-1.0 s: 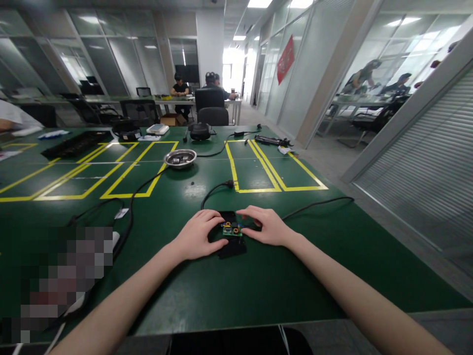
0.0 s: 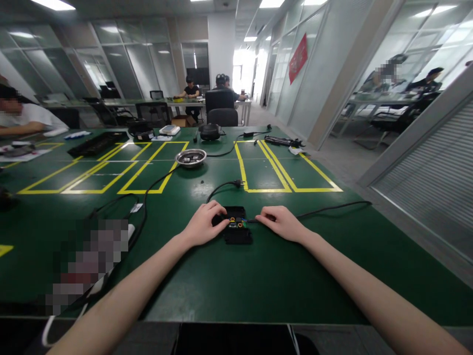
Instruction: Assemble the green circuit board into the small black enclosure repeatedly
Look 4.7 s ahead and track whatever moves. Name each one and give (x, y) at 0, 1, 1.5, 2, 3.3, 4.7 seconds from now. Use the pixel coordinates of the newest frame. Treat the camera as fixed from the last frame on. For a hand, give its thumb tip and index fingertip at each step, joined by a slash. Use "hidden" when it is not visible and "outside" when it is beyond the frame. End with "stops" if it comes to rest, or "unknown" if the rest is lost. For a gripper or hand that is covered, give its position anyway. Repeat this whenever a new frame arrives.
green circuit board with attached power cord: (236, 224) (235, 225) (236, 222) (235, 233) (238, 233) (239, 221)
left hand: (228, 220)/(226, 217) (229, 228)/(230, 215) (223, 211)/(204, 222) (224, 219)/(203, 224) (226, 227)/(204, 227) (226, 219)/(227, 223)
right hand: (254, 216)/(267, 225) (248, 234)/(243, 214) (253, 214)/(266, 226) (251, 228)/(267, 241) (252, 226)/(270, 235) (255, 223)/(256, 224)

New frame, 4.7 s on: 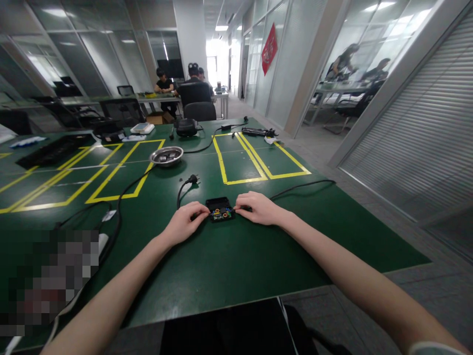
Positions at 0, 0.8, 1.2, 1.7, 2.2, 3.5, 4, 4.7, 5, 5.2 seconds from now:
green circuit board with attached power cord: (221, 214) (219, 215) (296, 178) stops
black enclosure base half: (222, 218) (221, 219) (222, 219) (223, 221) (221, 225) (225, 224) (224, 226) (281, 169) (282, 176) (297, 171)
black enclosure lid half: (218, 203) (217, 202) (219, 207) (222, 214) (221, 219) (224, 219) (223, 222) (282, 165) (283, 172) (298, 168)
left hand: (207, 215)/(209, 218) (212, 223)/(211, 219) (211, 221)/(216, 201) (213, 225)/(217, 214) (214, 226)/(217, 215) (221, 226)/(220, 219) (223, 224)/(215, 226) (219, 230)/(223, 221) stops
right hand: (236, 214)/(237, 215) (231, 205)/(229, 206) (230, 209)/(224, 206) (233, 221)/(233, 216) (228, 228)/(218, 212) (227, 230)/(223, 216) (225, 231)/(219, 218) (275, 169)/(278, 158) (279, 176)/(284, 169) (290, 171)/(297, 165)

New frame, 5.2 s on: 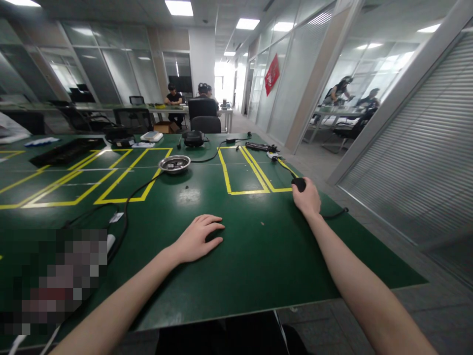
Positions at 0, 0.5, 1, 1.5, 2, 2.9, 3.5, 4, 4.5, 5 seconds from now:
green circuit board with attached power cord: (297, 193) (297, 193) (297, 193) (297, 193) (298, 189) (280, 194) (230, 229) (235, 225) (227, 232) (226, 227)
black enclosure base half: (298, 186) (298, 192) (297, 196) (297, 196) (296, 194) (275, 200) (234, 248) stops
black enclosure lid half: (299, 183) (300, 189) (301, 186) (305, 189) (304, 187) (273, 189) (223, 220) (223, 214) stops
left hand: (220, 239)/(225, 231) (221, 239)/(226, 231) (221, 240)/(226, 231) (222, 240)/(227, 231) (221, 240)/(226, 231) (221, 240)/(226, 231) (224, 248)/(229, 219) (218, 242)/(222, 222) stops
right hand: (291, 186)/(298, 180) (290, 190)/(298, 186) (303, 184)/(305, 186) (295, 190)/(305, 188) (290, 193)/(296, 193) (274, 199)/(275, 193) (230, 238)/(222, 225) (241, 230)/(239, 220) (230, 237)/(227, 229) (228, 232)/(227, 225)

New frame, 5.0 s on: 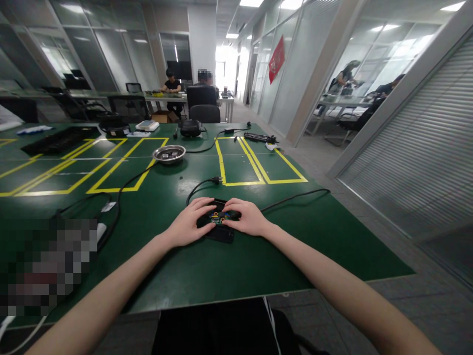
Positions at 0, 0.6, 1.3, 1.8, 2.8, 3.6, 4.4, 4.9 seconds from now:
black enclosure lid half: (219, 205) (219, 209) (216, 207) (216, 207) (216, 207) (217, 211) (218, 222) (219, 220)
left hand: (212, 223)/(217, 211) (208, 224)/(209, 226) (207, 218)/(210, 219) (206, 223)/(205, 227) (204, 218)/(204, 223) (213, 231)/(216, 204) (214, 234)/(212, 221) (214, 226)/(214, 218)
right hand: (222, 223)/(220, 216) (221, 236)/(218, 216) (223, 229)/(212, 210) (229, 214)/(239, 220) (225, 216)/(232, 223) (226, 210)/(224, 209) (227, 233)/(228, 222) (224, 232)/(221, 219)

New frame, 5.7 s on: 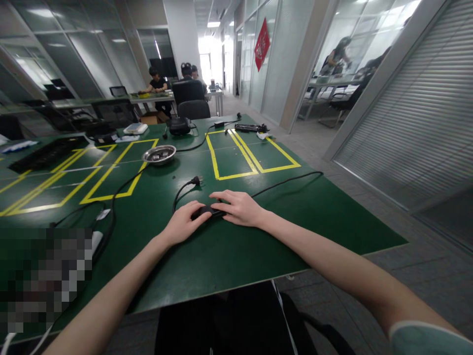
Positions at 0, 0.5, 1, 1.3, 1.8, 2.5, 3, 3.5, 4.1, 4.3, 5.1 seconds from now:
green circuit board with attached power cord: (214, 218) (214, 218) (214, 218) (214, 218) (214, 218) (214, 218) (214, 218) (214, 218) (276, 171) (276, 172) (246, 187)
black enclosure base half: (211, 215) (214, 214) (215, 213) (214, 214) (235, 185) (283, 163) (281, 169) (278, 174) (279, 173) (277, 173) (242, 192)
black enclosure lid half: (211, 210) (214, 209) (215, 208) (214, 210) (236, 181) (284, 159) (283, 165) (285, 159) (287, 165) (286, 165) (239, 181)
left hand: (210, 212)/(208, 213) (212, 218)/(208, 210) (211, 216)/(211, 210) (211, 215)/(211, 211) (200, 207)/(203, 200) (205, 212)/(207, 216) (204, 212)/(207, 216) (205, 213)/(206, 218) (205, 213)/(207, 218) (205, 214)/(208, 218) (207, 214)/(211, 213)
right hand: (222, 215)/(210, 209) (219, 219)/(211, 208) (217, 217)/(213, 208) (218, 213)/(211, 206) (234, 188)/(230, 175) (277, 164)/(285, 157) (275, 169)/(281, 164) (287, 162)/(287, 162) (282, 165)/(291, 156) (279, 164)/(289, 154) (242, 192)/(238, 184)

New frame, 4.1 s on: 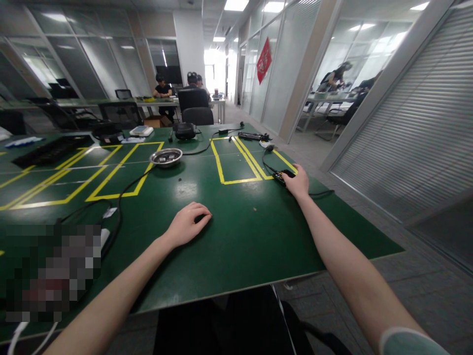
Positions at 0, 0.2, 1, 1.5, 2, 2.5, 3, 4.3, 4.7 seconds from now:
green circuit board with attached power cord: (280, 177) (281, 178) (250, 192) (227, 212) (233, 207) (235, 213) (220, 217) (214, 213) (213, 211)
black enclosure base half: (280, 180) (279, 180) (245, 197) (224, 229) (218, 229) (217, 228) (215, 235) (215, 225) (214, 227)
black enclosure lid half: (288, 174) (287, 173) (243, 186) (214, 213) (214, 206) (216, 205) (212, 203) stops
left hand: (210, 216)/(211, 221) (210, 216)/(212, 221) (212, 217)/(215, 216) (218, 229)/(220, 210) (210, 230)/(220, 207) (212, 230)/(221, 206) (218, 232)/(221, 206) (209, 221)/(213, 208) (200, 210)/(197, 212)
right hand: (284, 173)/(292, 165) (282, 172)/(290, 163) (245, 197)/(241, 189) (227, 217)/(219, 209) (246, 204)/(253, 204) (247, 211)/(254, 210) (232, 216)/(242, 215) (226, 210)/(235, 212) (225, 208)/(236, 211)

